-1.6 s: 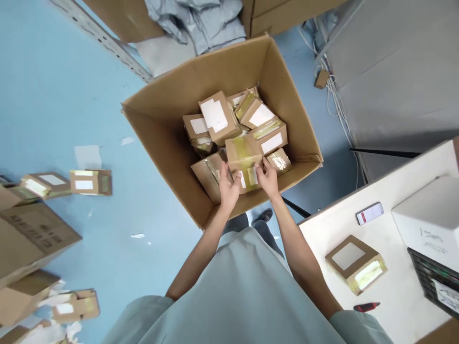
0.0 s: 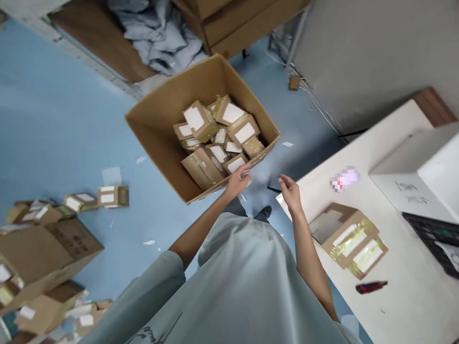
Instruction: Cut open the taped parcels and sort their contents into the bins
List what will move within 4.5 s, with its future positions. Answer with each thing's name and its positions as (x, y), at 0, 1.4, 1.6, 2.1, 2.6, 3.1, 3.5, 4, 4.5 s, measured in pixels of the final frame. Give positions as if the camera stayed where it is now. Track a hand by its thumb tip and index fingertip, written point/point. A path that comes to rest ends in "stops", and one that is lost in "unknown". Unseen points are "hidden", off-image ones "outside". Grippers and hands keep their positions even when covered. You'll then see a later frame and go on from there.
taped parcel with white labels: (199, 120) (192, 124) (194, 122) (265, 161) (355, 232) (346, 242) stops
left hand: (250, 175)/(252, 166) (202, 136)/(196, 123) (196, 131)/(188, 119) (264, 185)/(251, 161) (350, 252)/(355, 235) (296, 219)/(300, 210) (211, 173)/(212, 164) (206, 162)/(194, 156) (205, 155)/(190, 154)
right hand: (277, 178)/(276, 175) (197, 128)/(200, 130) (198, 126)/(200, 128) (278, 197)/(278, 178) (367, 271)/(356, 254) (322, 231)/(321, 221) (234, 177)/(235, 173) (211, 168)/(213, 167) (208, 169)/(210, 171)

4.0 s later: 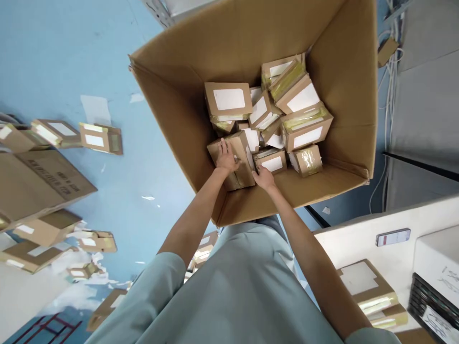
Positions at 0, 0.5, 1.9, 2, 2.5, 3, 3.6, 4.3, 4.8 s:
small flat taped parcel: (414, 337) (414, 337) (414, 337) (414, 337) (414, 337) (414, 337) (414, 337) outside outside
tall yellow-taped parcel: (387, 318) (387, 318) (387, 318) (387, 318) (387, 318) (387, 318) outside (409, 333) (409, 333)
taped parcel with white labels: (364, 289) (364, 289) (364, 289) (364, 289) (364, 289) (364, 289) (402, 313) (396, 310) (396, 310)
long taped cardboard parcel: (234, 161) (233, 157) (397, 326) (382, 316) (377, 308) (378, 303) (405, 302) (406, 302) (406, 317)
left hand: (244, 160)/(228, 142) (245, 148)/(223, 136) (373, 291)/(368, 280) (367, 287)/(363, 279) (371, 293)/(368, 281) (379, 300)/(383, 274) (406, 300)/(410, 284) (408, 304)/(409, 284) (398, 307)/(401, 288)
right hand: (250, 173)/(252, 169) (243, 168)/(243, 169) outside/(436, 323) outside/(411, 312) (399, 328)/(387, 303) (365, 322)/(368, 326) (397, 324)/(395, 320) (384, 330)/(392, 332) (405, 336)/(402, 318)

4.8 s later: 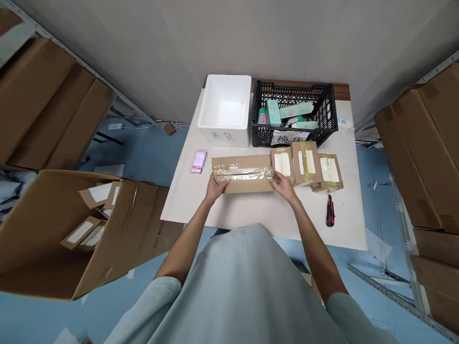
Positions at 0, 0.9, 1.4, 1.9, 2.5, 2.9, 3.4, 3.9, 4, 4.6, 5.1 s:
long taped cardboard parcel: (242, 174) (222, 203) (220, 199) (226, 185) (228, 188) (227, 199) (227, 190) (229, 190) (229, 192) stops
left hand: (230, 179)/(220, 171) (196, 219)/(200, 197) (198, 189)/(201, 183) (199, 189)/(205, 189) (195, 195)/(205, 196) (186, 196)/(199, 195) (203, 210)/(204, 192) (209, 207)/(211, 195) (208, 208)/(210, 196) (202, 192)/(200, 203) (201, 210)/(205, 209)
right hand: (270, 178)/(273, 170) (226, 229)/(246, 212) (241, 196)/(250, 193) (245, 197)/(247, 199) (247, 210)/(251, 203) (255, 209)/(260, 200) (246, 211)/(259, 195) (241, 211)/(250, 199) (241, 212)/(250, 199) (248, 196)/(252, 198) (253, 209)/(252, 208)

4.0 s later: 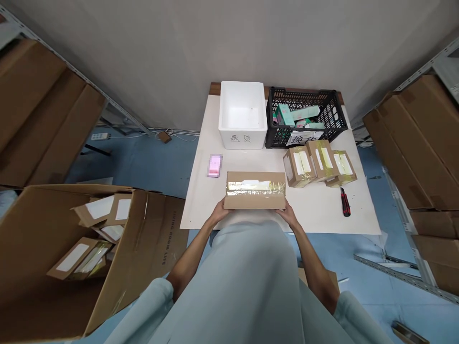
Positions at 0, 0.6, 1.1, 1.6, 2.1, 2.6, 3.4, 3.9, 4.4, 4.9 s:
long taped cardboard parcel: (255, 190) (256, 193) (255, 193) (253, 194) (250, 185) (261, 183) (247, 188) (225, 187) (233, 188) (247, 203)
left hand: (239, 208)/(235, 197) (232, 192)/(230, 203) (231, 211)/(231, 210) (225, 195)/(224, 192) (226, 181)/(224, 181) (249, 189)/(247, 181) (219, 187)/(221, 186) (194, 189)/(199, 189) (204, 188)/(206, 186) (218, 207)/(217, 203)
right hand: (272, 207)/(275, 195) (279, 191)/(279, 194) (282, 203)/(278, 204) (279, 194)/(278, 195) (275, 181)/(274, 185) (291, 184)/(293, 194) (272, 182)/(272, 189) (227, 183)/(232, 185) (252, 184)/(256, 187) (274, 207)/(278, 211)

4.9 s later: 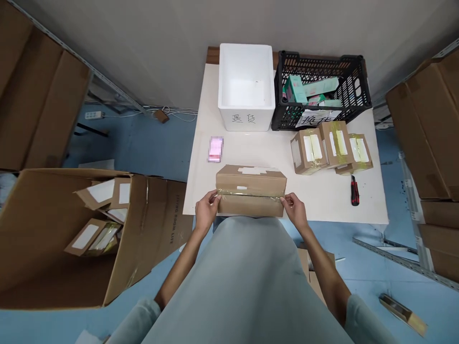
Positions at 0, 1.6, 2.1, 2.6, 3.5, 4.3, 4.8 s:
small flat taped parcel: (359, 152) (346, 145) (341, 146) stops
tall yellow-taped parcel: (336, 144) (324, 139) (320, 139) stops
taped parcel with white labels: (309, 151) (298, 146) (294, 145) stops
long taped cardboard parcel: (250, 191) (246, 178) (251, 178) stops
red and black utility knife: (354, 191) hidden (349, 189) (320, 203) (241, 181) (258, 179) (295, 179)
left hand: (219, 195)/(219, 191) (301, 156)/(292, 152) (239, 154)/(230, 146) (227, 175)/(223, 167) (225, 183)/(226, 173) stops
right hand: (280, 197)/(283, 200) (339, 154)/(344, 157) (343, 191)/(347, 189) (315, 198)/(321, 201) (233, 182)/(237, 176) (258, 179)/(258, 178) (292, 180)/(295, 178)

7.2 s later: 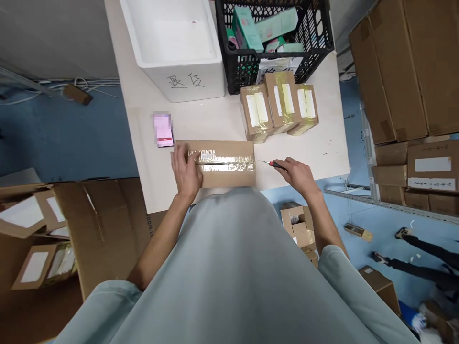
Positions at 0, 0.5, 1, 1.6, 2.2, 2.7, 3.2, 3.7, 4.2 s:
red and black utility knife: (278, 166) (263, 169) (262, 169) (258, 174) (258, 166) (256, 177) (257, 175) (265, 182) (261, 179)
left hand: (203, 161)/(202, 152) (251, 163)/(253, 156) (248, 161)/(252, 157) (247, 158)/(251, 156) (248, 161)/(251, 157) (248, 162)/(252, 157) (248, 162)/(252, 157) (241, 161)/(249, 143) (244, 156)/(250, 142)
right hand: (276, 168)/(273, 162) (263, 174)/(261, 162) (262, 173)/(261, 161) (261, 180)/(261, 170) (260, 172)/(260, 160) (262, 187)/(260, 174) (260, 186)/(261, 170) (266, 188)/(266, 176) (262, 184)/(262, 172)

